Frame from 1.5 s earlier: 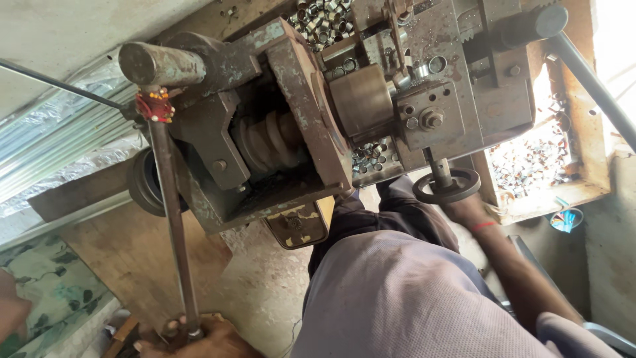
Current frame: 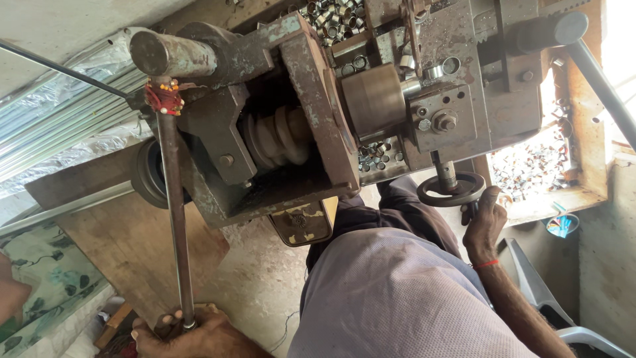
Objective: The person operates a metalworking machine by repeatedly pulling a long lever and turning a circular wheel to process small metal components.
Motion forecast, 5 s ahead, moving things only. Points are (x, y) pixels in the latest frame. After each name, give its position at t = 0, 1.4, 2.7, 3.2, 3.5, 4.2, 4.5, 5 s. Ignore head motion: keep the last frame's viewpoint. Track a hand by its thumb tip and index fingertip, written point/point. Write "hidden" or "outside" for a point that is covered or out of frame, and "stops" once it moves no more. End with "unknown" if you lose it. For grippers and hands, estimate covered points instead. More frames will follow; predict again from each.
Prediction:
left hand: (171, 312)/(142, 336) (184, 309)/(150, 330) (135, 329)/(144, 310) (139, 335)/(154, 305) (135, 338)/(145, 309) (140, 332)/(149, 312) (131, 337)/(142, 313) (135, 327)/(147, 312)
right hand: (497, 190)/(466, 209) (443, 194)/(445, 189) (502, 188)/(470, 204) (456, 201)/(447, 214) (464, 191)/(457, 194) (424, 211)/(426, 210) (430, 198)/(429, 196) (497, 189)/(465, 204)

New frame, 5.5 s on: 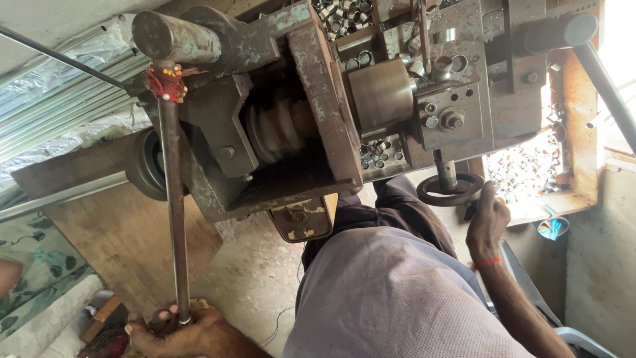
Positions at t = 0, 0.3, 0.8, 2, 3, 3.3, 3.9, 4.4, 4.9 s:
left hand: (127, 335)/(138, 311) (131, 328)/(139, 306) (174, 314)/(137, 340) (124, 327)/(134, 309) (128, 331)/(139, 314) (172, 323)/(145, 334) (156, 313)/(137, 314) (131, 328)/(140, 309) (130, 331)/(143, 305)
right hand: (492, 186)/(469, 208) (421, 194)/(426, 193) (438, 197)/(436, 193) (501, 186)/(468, 198) (466, 207)/(455, 207) (439, 192)/(440, 188) (442, 194)/(442, 191) (494, 191)/(461, 205) (507, 184)/(473, 204)

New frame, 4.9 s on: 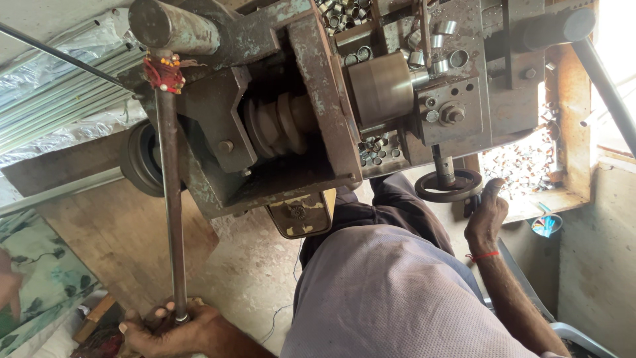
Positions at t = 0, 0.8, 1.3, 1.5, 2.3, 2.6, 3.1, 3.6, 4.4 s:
left hand: (124, 331)/(137, 304) (172, 311)/(134, 333) (160, 300)/(127, 321) (160, 302)/(126, 317) (124, 326)/(131, 307) (127, 327)/(135, 309) (126, 326)/(140, 310) (166, 299)/(133, 328) (128, 325)/(134, 309)
right hand: (502, 180)/(469, 200) (425, 207)/(423, 208) (438, 210)/(430, 209) (450, 188)/(448, 186) (501, 181)/(468, 195) (498, 178)/(468, 199) (472, 194)/(467, 201) (433, 191)/(434, 189) (481, 187)/(456, 206)

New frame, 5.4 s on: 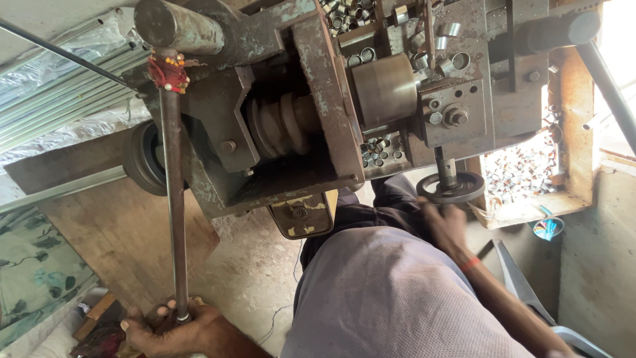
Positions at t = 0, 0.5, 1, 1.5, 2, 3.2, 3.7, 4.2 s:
left hand: (127, 327)/(140, 306) (151, 310)/(125, 323) (128, 331)/(132, 304) (124, 323)/(132, 305) (122, 324)/(131, 305) (172, 300)/(130, 328) (125, 323)/(144, 309) (125, 322)/(141, 311)
right hand: (430, 196)/(428, 205) (427, 205)/(423, 205) (444, 207)/(436, 206) (459, 195)/(447, 205) (501, 183)/(468, 199) (436, 194)/(437, 186) (466, 193)/(458, 183) (484, 185)/(457, 202)

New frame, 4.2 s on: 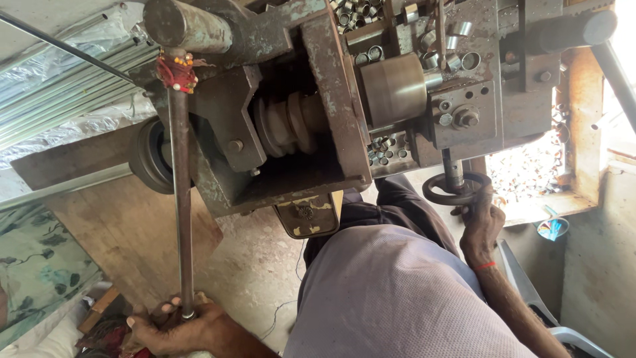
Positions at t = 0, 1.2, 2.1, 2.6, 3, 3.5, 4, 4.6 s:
right hand: (489, 188)/(461, 203) (474, 193)/(469, 193) (456, 192)/(455, 189) (495, 186)/(464, 196) (509, 183)/(479, 204) (427, 195)/(429, 202) (416, 202)/(421, 203) (475, 192)/(466, 185)

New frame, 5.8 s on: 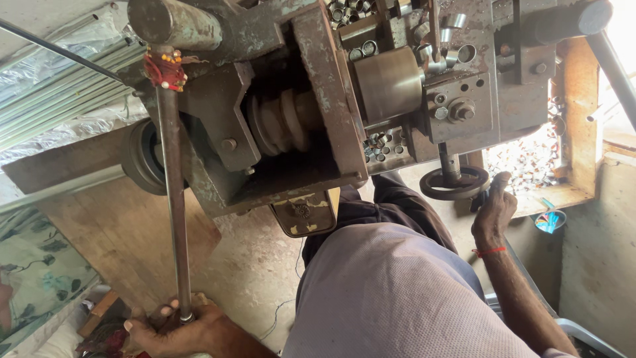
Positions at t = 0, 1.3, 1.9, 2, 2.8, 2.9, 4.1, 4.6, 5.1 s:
left hand: (127, 327)/(138, 307) (131, 329)/(143, 303) (130, 322)/(148, 310) (131, 323)/(146, 308) (129, 327)/(139, 307) (133, 329)/(143, 309) (172, 292)/(135, 328) (130, 330)/(139, 305) (168, 303)/(133, 323)
right hand: (508, 174)/(477, 199) (470, 201)/(458, 197) (494, 186)/(464, 198) (504, 183)/(469, 201) (418, 189)/(421, 193) (438, 181)/(441, 182) (436, 207)/(430, 211) (505, 183)/(476, 206) (502, 178)/(474, 203)

